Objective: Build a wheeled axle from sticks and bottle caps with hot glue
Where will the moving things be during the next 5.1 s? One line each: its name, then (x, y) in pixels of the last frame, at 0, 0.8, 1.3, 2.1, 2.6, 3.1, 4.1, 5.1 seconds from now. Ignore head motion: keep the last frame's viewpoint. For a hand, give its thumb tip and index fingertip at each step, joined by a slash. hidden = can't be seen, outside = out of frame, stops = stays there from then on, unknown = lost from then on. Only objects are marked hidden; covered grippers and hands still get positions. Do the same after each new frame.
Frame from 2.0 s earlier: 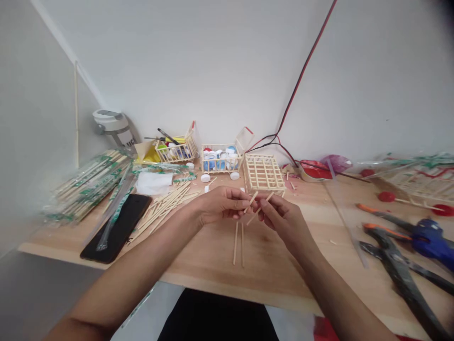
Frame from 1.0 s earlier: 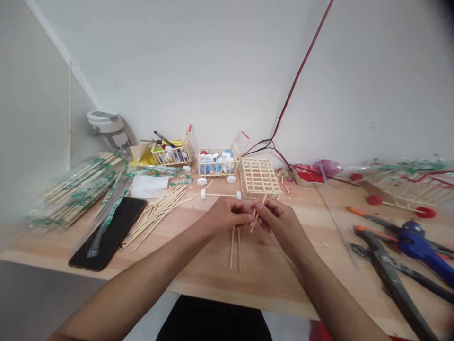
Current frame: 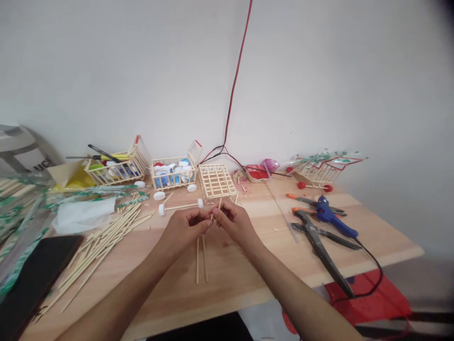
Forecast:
right hand: (213, 210)/(212, 216) (213, 209)/(213, 216) (214, 207)/(215, 214) (212, 211)/(214, 213) (211, 212)/(215, 217) (213, 210)/(215, 216) (219, 204)/(222, 212) (212, 210)/(216, 217)

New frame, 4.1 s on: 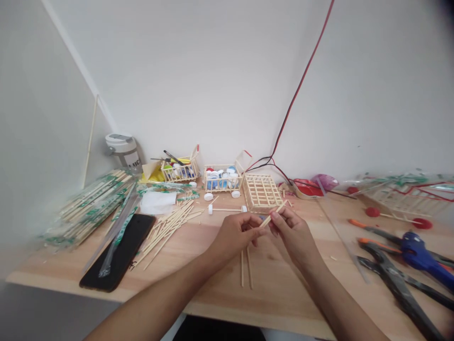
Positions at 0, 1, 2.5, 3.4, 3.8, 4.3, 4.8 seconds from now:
longer wooden stick: (275, 213) (265, 217) (268, 216) (266, 218) stops
right hand: (270, 211)/(271, 220) (262, 216)/(264, 224) (265, 214)/(265, 220) (265, 215)/(265, 222) (264, 215)/(266, 222) (261, 218)/(263, 225) (262, 217)/(266, 229)

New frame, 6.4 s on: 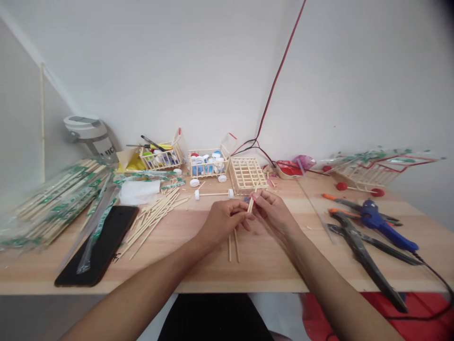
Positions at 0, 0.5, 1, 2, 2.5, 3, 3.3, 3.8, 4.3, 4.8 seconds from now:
black pipe cutter: (358, 247) (358, 247) (358, 247) (358, 247) (358, 247) (358, 247) (363, 246) (395, 262) (319, 225) (266, 201)
short wooden stick: (250, 206) (250, 204) (249, 205) (244, 201) (242, 201) (247, 208) (250, 207) (249, 210) (243, 196) (238, 194)
longer wooden stick: (253, 202) (253, 200) (253, 200) (248, 196) (244, 197) (253, 200) (256, 200) (255, 203) (245, 192) (240, 189)
left hand: (254, 216)/(255, 216) (254, 216)/(256, 213) (254, 214)/(255, 214) (247, 209)/(247, 215) (247, 207)/(245, 213) (253, 217)/(249, 222) (253, 218)/(250, 222) (253, 217)/(251, 222) (250, 204)/(247, 211) (245, 200)/(243, 210)

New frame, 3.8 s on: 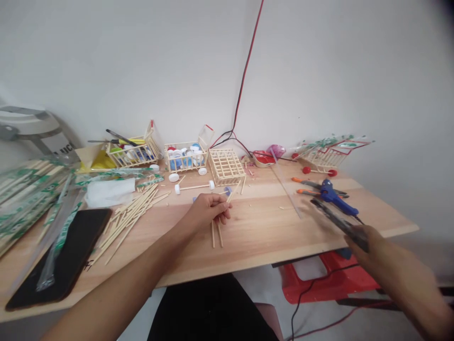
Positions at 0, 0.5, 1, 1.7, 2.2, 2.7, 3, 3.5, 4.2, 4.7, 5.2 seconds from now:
black pipe cutter: (340, 224) (280, 199) (237, 184) (247, 210) (231, 220) (228, 223) (228, 224) (228, 221) (224, 218) (225, 214) (233, 214)
short wooden stick: (228, 198) (221, 185) (216, 184) (229, 190) (231, 192) (229, 196) (225, 193) (219, 204) (213, 202) stops
longer wooden stick: (233, 191) (223, 181) (218, 179) (235, 181) (237, 187) (238, 193) (237, 195) (233, 199) (235, 202) stops
left hand: (232, 204)/(230, 209) (228, 192)/(226, 199) (222, 188)/(222, 198) (231, 195)/(236, 201) (234, 198)/(234, 206) (234, 198)/(231, 203) (233, 198)/(224, 200) (230, 197)/(228, 202) (234, 207)/(237, 205) (235, 208)/(239, 206) (234, 198)/(235, 208)
right hand: (344, 234)/(351, 234) (277, 221)/(266, 209) (229, 204)/(220, 193) (275, 222)/(264, 221) (262, 222)/(257, 231) (263, 222)/(267, 243) (259, 222)/(261, 239) (259, 223)/(260, 235) (257, 223)/(251, 224) (255, 228)/(254, 228) (257, 227)/(264, 232)

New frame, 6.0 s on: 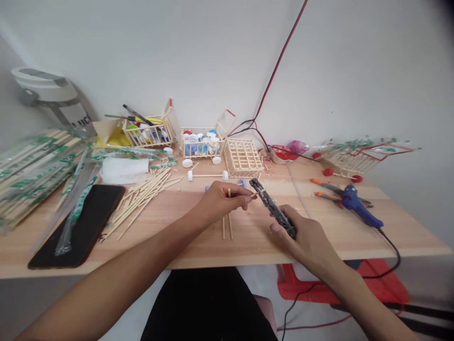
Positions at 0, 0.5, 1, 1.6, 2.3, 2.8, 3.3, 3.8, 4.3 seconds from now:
black pipe cutter: (273, 207) (270, 208) (266, 210) (267, 203) (267, 205) (265, 205) (268, 206) (263, 209) (262, 210)
longer wooden stick: (254, 195) (251, 197) (250, 200) (248, 193) (250, 194) (248, 194) (249, 195) (246, 199) (245, 199)
left hand: (255, 199)/(253, 208) (253, 202)/(253, 204) (250, 204)/(251, 209) (242, 193)/(241, 192) (230, 175)/(231, 180) (250, 200)/(246, 202) (251, 202)/(249, 204) (246, 206)/(245, 211) (244, 206)/(242, 213)
right hand: (269, 223)/(274, 222) (269, 221)/(278, 234) (266, 221)/(272, 236) (267, 214)/(277, 232) (268, 216)/(273, 229) (263, 216)/(267, 228) (266, 218)/(269, 230) (262, 220)/(272, 238) (261, 220)/(272, 238)

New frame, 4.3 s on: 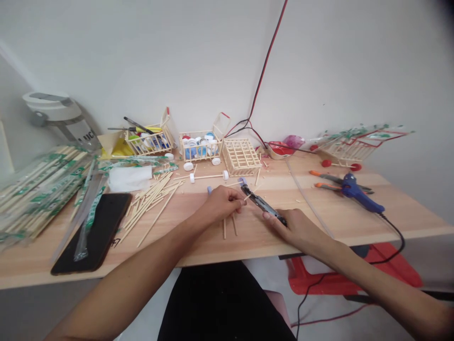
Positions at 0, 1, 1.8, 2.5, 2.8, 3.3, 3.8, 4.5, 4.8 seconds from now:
black pipe cutter: (263, 205) (279, 189) (334, 179) (398, 167) (379, 159) (288, 159) (283, 160) (253, 175) (251, 174)
short wooden stick: hidden hidden hidden hidden hidden (268, 177) (267, 184) (262, 187) (260, 189)
longer wooden stick: (248, 197) (285, 174) (285, 174) (292, 176) (282, 176) (267, 177) (265, 185) (261, 188) (259, 189)
left hand: (245, 203)/(244, 209) (241, 195)/(240, 198) (278, 174)/(276, 179) (289, 169)/(290, 175) (290, 176)/(284, 178) (275, 182)/(269, 185) (277, 181)/(271, 188) (247, 190)/(253, 192) (247, 191)/(252, 192)
right hand: (263, 214)/(275, 230) (282, 200)/(288, 218) unknown

